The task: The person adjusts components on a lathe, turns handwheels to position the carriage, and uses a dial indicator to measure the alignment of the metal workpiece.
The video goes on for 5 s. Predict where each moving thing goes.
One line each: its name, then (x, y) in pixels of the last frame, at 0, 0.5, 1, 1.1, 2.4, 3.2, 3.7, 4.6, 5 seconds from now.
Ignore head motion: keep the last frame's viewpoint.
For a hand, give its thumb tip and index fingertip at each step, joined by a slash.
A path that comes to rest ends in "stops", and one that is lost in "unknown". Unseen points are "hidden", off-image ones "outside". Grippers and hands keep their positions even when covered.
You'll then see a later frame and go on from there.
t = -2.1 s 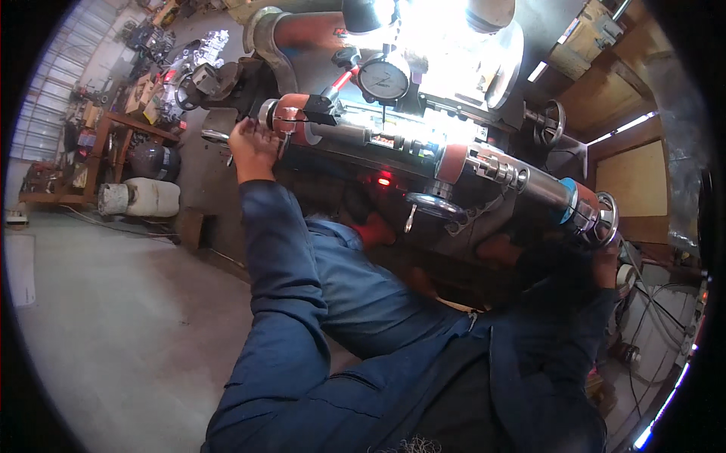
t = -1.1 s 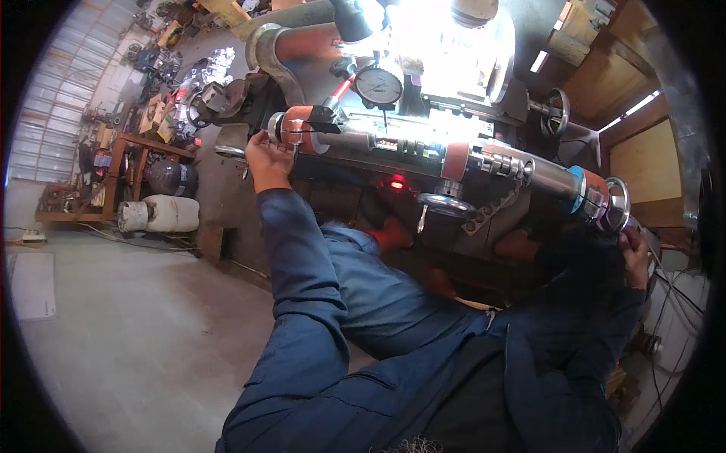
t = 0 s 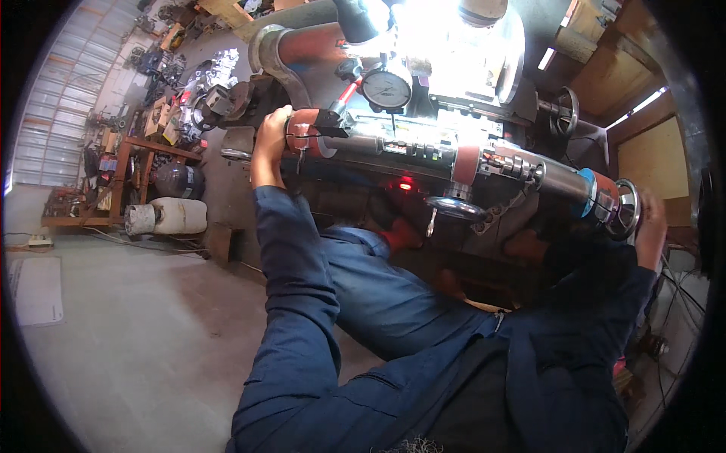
metal camshaft workpiece: (442, 155) (435, 148) (430, 149) (429, 149) (436, 157) (434, 153) (433, 155) (431, 148) (424, 149)
left hand: (288, 106)/(306, 115) (277, 117)/(294, 111) (383, 147)/(376, 128) (382, 144)/(378, 128) (279, 115)/(278, 116) (271, 129)/(287, 117) (263, 119)/(285, 113) (278, 116)/(293, 113) (386, 144)/(384, 126)
right hand: (643, 194)/(641, 191) (427, 163)/(432, 124) (430, 159)/(434, 135) (431, 162)/(434, 132) (637, 204)/(636, 192) (642, 207)/(635, 206) (623, 206)/(620, 201) (429, 159)/(438, 122) (425, 162)/(433, 138)

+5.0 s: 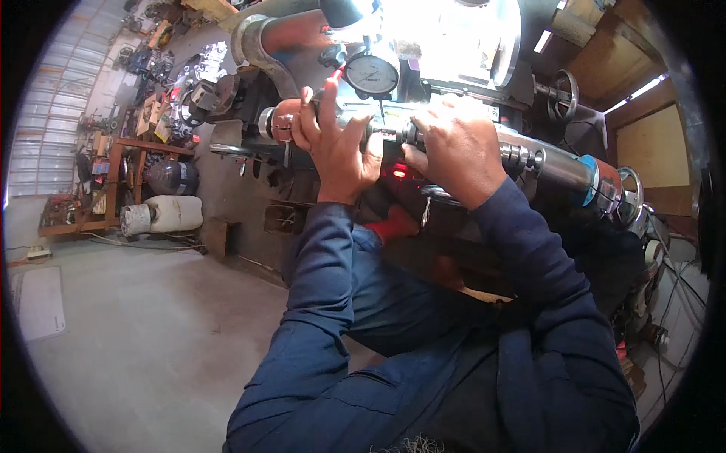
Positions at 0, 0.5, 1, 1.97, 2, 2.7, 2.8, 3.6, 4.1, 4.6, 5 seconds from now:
metal camshaft workpiece: (416, 136) (412, 137) (422, 142) (437, 143) (438, 144) (440, 140) (439, 140) (437, 144) (416, 137) (416, 135) (437, 139)
left hand: (374, 133)/(371, 115) (374, 124)/(369, 114) (266, 96)/(282, 102) (241, 119)/(249, 115) (242, 122)/(249, 117) (250, 124)/(253, 120) (250, 124)/(254, 119) (271, 104)/(288, 110) (288, 136)/(278, 115) (369, 125)/(358, 108) (256, 107)/(275, 101)
right hand: (416, 151)/(424, 125) (414, 150)/(423, 127) (432, 151)/(434, 111) (650, 199)/(646, 184) (650, 196)/(646, 182) (622, 206)/(619, 200) (625, 217)/(621, 212) (558, 141)/(568, 109) (414, 152)/(425, 126) (413, 153)/(423, 121) (483, 252)/(483, 228)

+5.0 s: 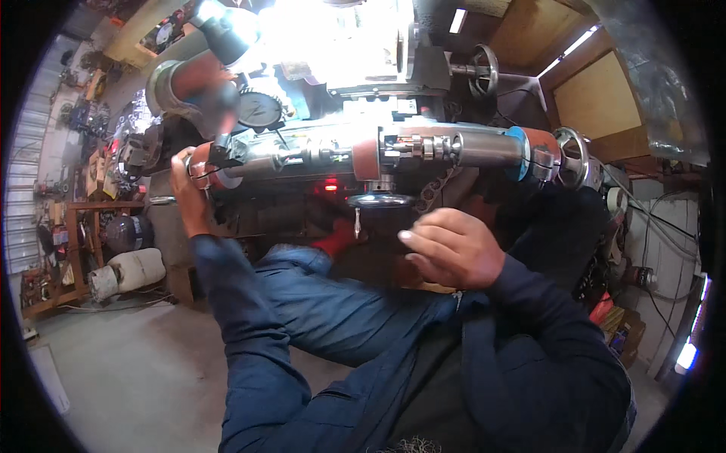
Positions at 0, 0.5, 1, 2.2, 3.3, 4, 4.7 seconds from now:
small round metal tailstock knob: (191, 168) (187, 166) (195, 165) (193, 169) (194, 167) (199, 169) (207, 163)
metal camshaft workpiece: (341, 152) (336, 149) (357, 149) (361, 146) (360, 147) (371, 146) (383, 135)
left hand: (176, 157)/(194, 145) (182, 165)/(178, 151) (188, 160)/(186, 156) (174, 181)/(182, 172) (174, 163)/(187, 153) (192, 134)/(217, 148) (196, 138)/(216, 146)
right hand: (417, 252)/(407, 231) (581, 137)/(580, 123) (568, 176)/(591, 164) (592, 151)/(584, 146) (592, 159)/(582, 159) (587, 172)/(584, 173) (571, 155)/(569, 155)

